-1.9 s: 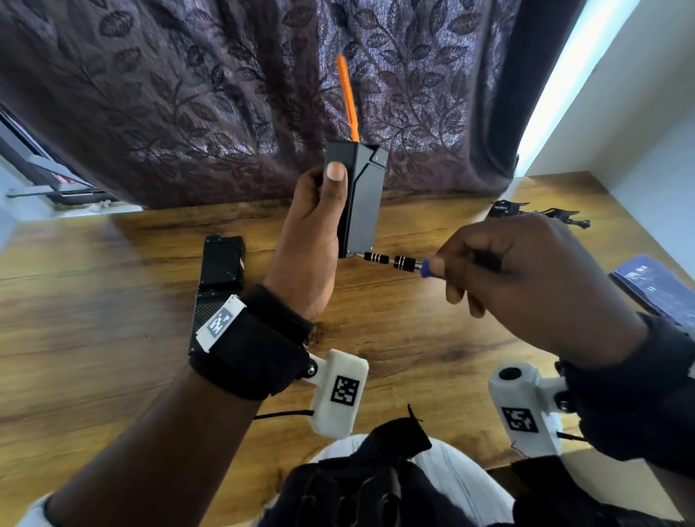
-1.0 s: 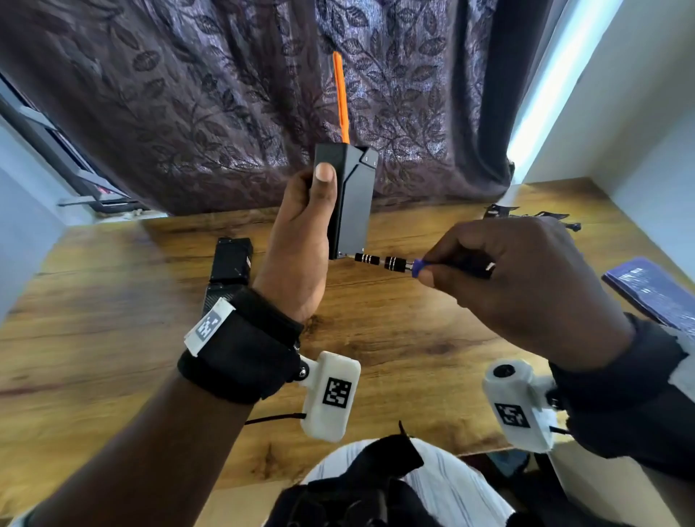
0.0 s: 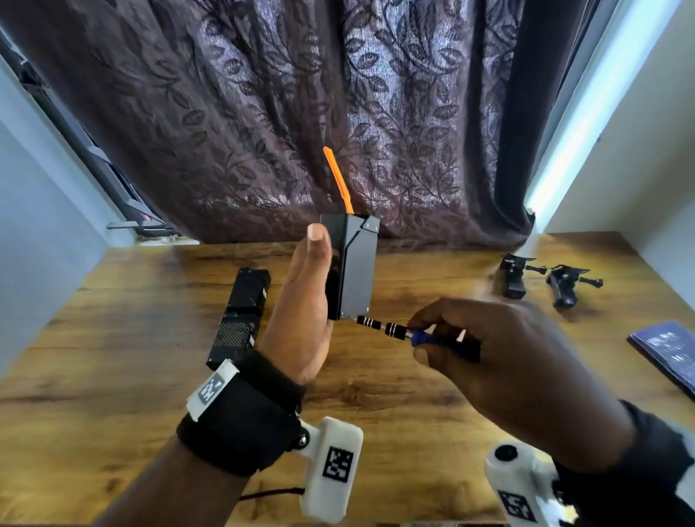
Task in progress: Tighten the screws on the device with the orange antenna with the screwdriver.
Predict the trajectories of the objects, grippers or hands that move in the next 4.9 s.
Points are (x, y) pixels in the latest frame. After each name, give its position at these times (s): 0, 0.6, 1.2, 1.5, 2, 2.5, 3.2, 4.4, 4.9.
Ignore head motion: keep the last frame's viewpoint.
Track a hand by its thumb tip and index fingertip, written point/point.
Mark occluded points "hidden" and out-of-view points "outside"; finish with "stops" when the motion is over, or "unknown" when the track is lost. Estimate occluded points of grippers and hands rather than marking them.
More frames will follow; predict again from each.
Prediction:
black device with orange antenna: (351, 265) (319, 231) (316, 219) (307, 215) (299, 223) (289, 236) (283, 249) (289, 288) (298, 288)
screwdriver with blue and black handle: (417, 337) (347, 294) (343, 274) (336, 274) (324, 279) (315, 293) (309, 310) (354, 297) (370, 305)
left hand: (319, 224)/(348, 224) (309, 207)/(321, 202) (309, 195)/(322, 194) (297, 189)/(311, 187) (287, 199)/(301, 199) (274, 215)/(288, 211) (270, 226)/(284, 226) (279, 266)/(324, 279) (281, 254)/(324, 260)
right hand: (414, 356)/(410, 338) (350, 302)/(353, 301) (341, 264)/(350, 278) (333, 285)/(343, 277) (321, 294)/(330, 276) (322, 282)/(305, 291) (308, 321)/(299, 304) (353, 304)/(347, 299) (363, 319)/(360, 295)

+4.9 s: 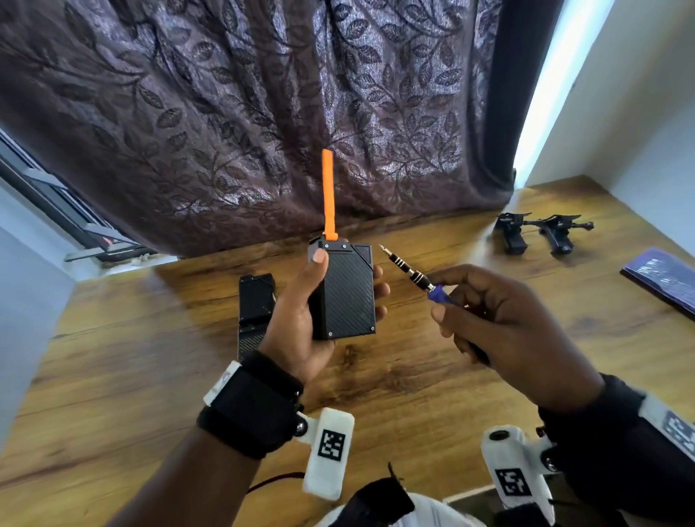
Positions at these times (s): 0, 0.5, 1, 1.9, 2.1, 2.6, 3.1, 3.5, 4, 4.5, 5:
black device with orange antenna: (344, 290) (334, 267) (316, 235) (317, 245) (309, 247) (305, 232) (349, 241) (401, 249) (418, 235) (410, 227) (383, 247)
screwdriver with blue and black handle: (437, 293) (411, 262) (371, 234) (358, 245) (366, 244) (399, 232) (458, 249) (520, 255) (533, 234) (514, 229) (501, 216)
left hand: (321, 257)/(363, 255) (305, 228)/(329, 211) (304, 199)/(302, 181) (307, 212)/(308, 200) (305, 212)/(302, 198) (326, 233)/(308, 199) (372, 244)/(357, 204) (420, 255)/(411, 214) (441, 240)/(428, 201) (431, 235)/(420, 195) (400, 219)/(382, 208)
right hand: (432, 309)/(424, 286) (412, 290)/(404, 246) (370, 254)/(370, 228) (361, 265)/(357, 234) (370, 263)/(361, 239) (406, 250)/(400, 233) (456, 250)/(472, 274) (518, 246)/(544, 280) (523, 250)/(534, 235) (526, 225)/(522, 247) (505, 221)/(499, 223)

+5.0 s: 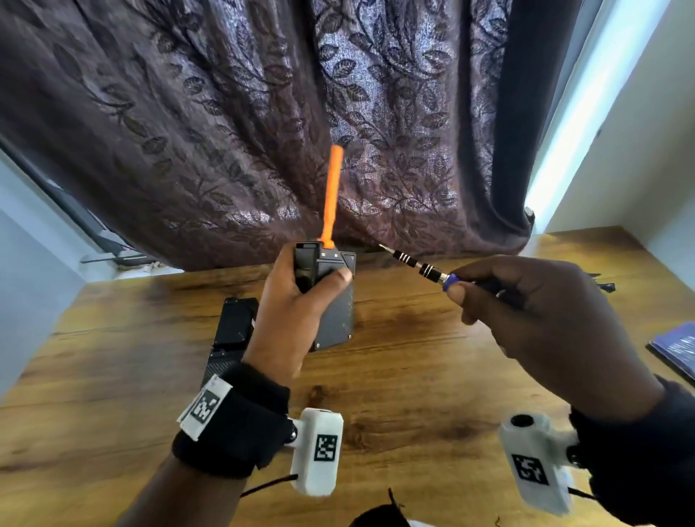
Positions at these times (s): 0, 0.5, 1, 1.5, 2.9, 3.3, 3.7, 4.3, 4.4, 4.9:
black device with orange antenna: (330, 297) (332, 300) (337, 306) (325, 304) (324, 298) (328, 294) (327, 300) (287, 302) (288, 305) (278, 266)
screwdriver with blue and black handle: (451, 283) (405, 292) (393, 298) (407, 295) (419, 291) (420, 296) (409, 303) (417, 313) (409, 319) (404, 330)
left hand: (350, 270)/(337, 254) (305, 257)/(333, 249) (310, 263)/(339, 253) (296, 259)/(330, 246) (306, 254)/(335, 240) (311, 252)/(336, 239) (306, 256)/(332, 246) (268, 276)/(304, 277) (275, 281)/(306, 283) (308, 283)/(279, 243)
right hand: (453, 289)/(448, 290) (406, 302)/(388, 264) (398, 306)/(378, 268) (411, 325)/(420, 289) (414, 296)/(434, 306) (419, 286)/(430, 317) (414, 285)/(422, 328) (426, 342)/(412, 320) (420, 345)/(404, 323) (411, 348)/(391, 309)

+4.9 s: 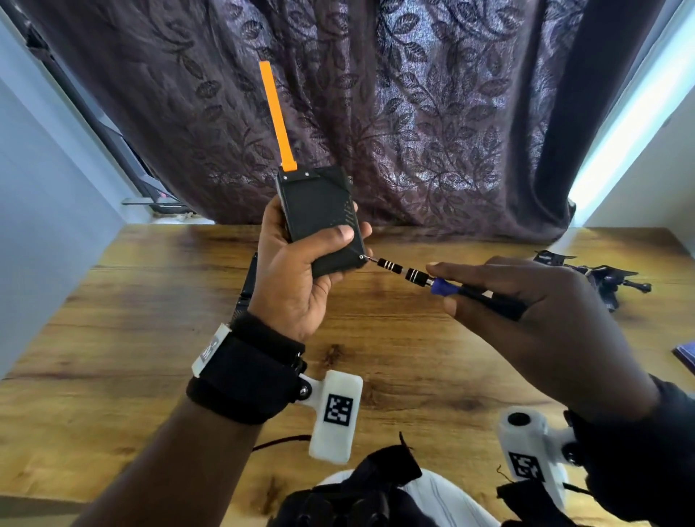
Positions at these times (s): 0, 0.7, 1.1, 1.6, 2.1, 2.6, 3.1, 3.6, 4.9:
black device with orange antenna: (320, 217) (325, 219) (330, 222) (347, 212) (353, 207) (356, 201) (353, 208) (365, 210) (369, 215)
screwdriver with blue and black handle: (442, 287) (442, 294) (444, 297) (452, 280) (459, 281) (459, 279) (447, 281) (447, 280) (452, 285)
left hand: (349, 236)/(323, 196) (351, 240)/(324, 196) (355, 234)/(328, 199) (319, 179)/(340, 175) (320, 170)/(347, 160) (331, 163)/(364, 155) (329, 166)/(373, 169) (351, 166)/(378, 174) (359, 182)/(384, 186)
right hand: (447, 305)/(432, 266) (448, 313)/(432, 276) (452, 311)/(433, 280) (464, 269)/(463, 289) (452, 294)/(467, 285) (451, 304)/(464, 282) (441, 309)/(455, 278) (433, 310)/(451, 272) (454, 271)/(467, 297)

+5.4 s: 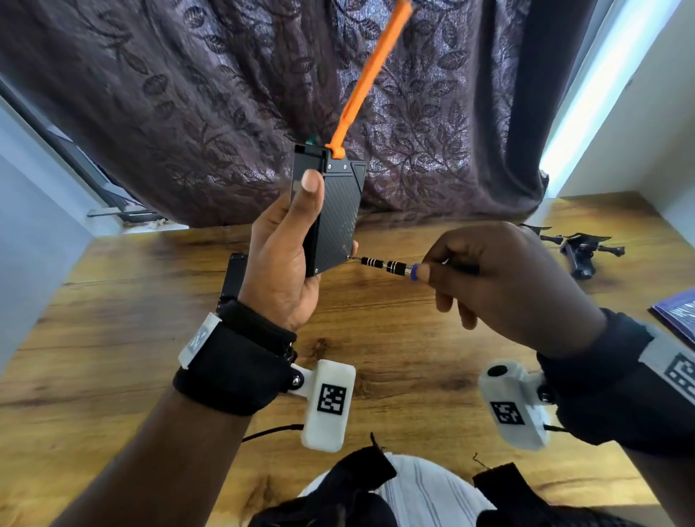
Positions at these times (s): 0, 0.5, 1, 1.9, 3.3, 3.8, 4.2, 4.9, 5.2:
black device with orange antenna: (331, 213) (337, 215) (335, 213) (345, 221) (311, 222) (310, 215) (306, 211) (311, 217) (313, 220)
screwdriver with blue and black handle: (416, 272) (417, 271) (418, 273) (429, 283) (434, 279) (395, 284) (380, 283) (383, 285) (388, 282)
left hand: (317, 178)/(345, 180) (321, 184)/(351, 186) (318, 181)/(348, 186) (336, 188)/(359, 190) (275, 182)/(314, 191) (250, 187)/(324, 188) (248, 179)/(320, 188) (258, 184)/(324, 194) (265, 186)/(322, 196)
right hand: (415, 269)/(427, 284) (415, 269)/(434, 279) (419, 282)/(429, 283) (430, 266)/(450, 302) (440, 272)/(432, 282) (406, 297)/(389, 276) (391, 298)/(371, 278) (393, 298)/(376, 278) (399, 295)/(384, 267)

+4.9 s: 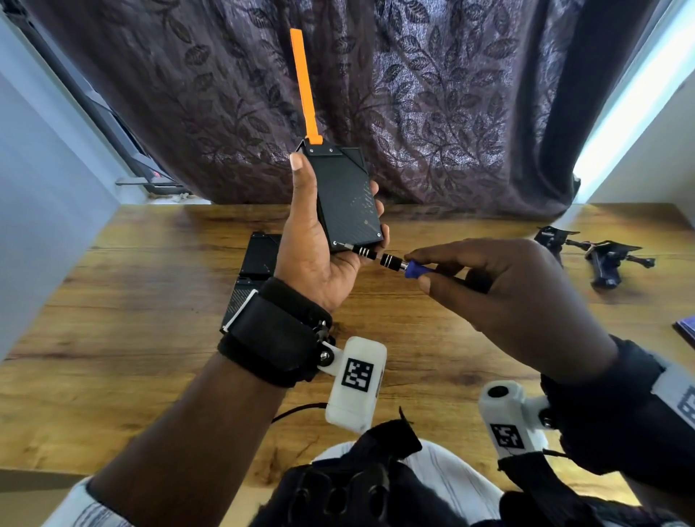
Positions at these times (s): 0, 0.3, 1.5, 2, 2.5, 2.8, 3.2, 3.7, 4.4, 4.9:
black device with orange antenna: (343, 198) (345, 201) (349, 203) (351, 203) (357, 201) (338, 214) (287, 235) (228, 225) (271, 214) (307, 196)
screwdriver with blue and black handle: (414, 269) (418, 267) (421, 268) (422, 268) (426, 270) (403, 280) (347, 299) (263, 302) (297, 290) (353, 268)
left hand: (296, 159)/(356, 176) (302, 162)/(354, 178) (306, 162)/(360, 181) (330, 162)/(358, 180) (340, 155)/(367, 168) (320, 174)/(352, 182) (272, 193)/(307, 210) (197, 185)/(258, 200) (241, 176)/(291, 194) (279, 159)/(324, 174)
right hand: (423, 283)/(407, 262) (428, 281)/(415, 252) (434, 276)/(421, 248) (436, 292)/(441, 262) (423, 289)/(436, 263) (404, 282)/(415, 290) (345, 308)/(360, 304) (267, 300)/(278, 316) (292, 313)/(304, 288) (347, 272)/(369, 274)

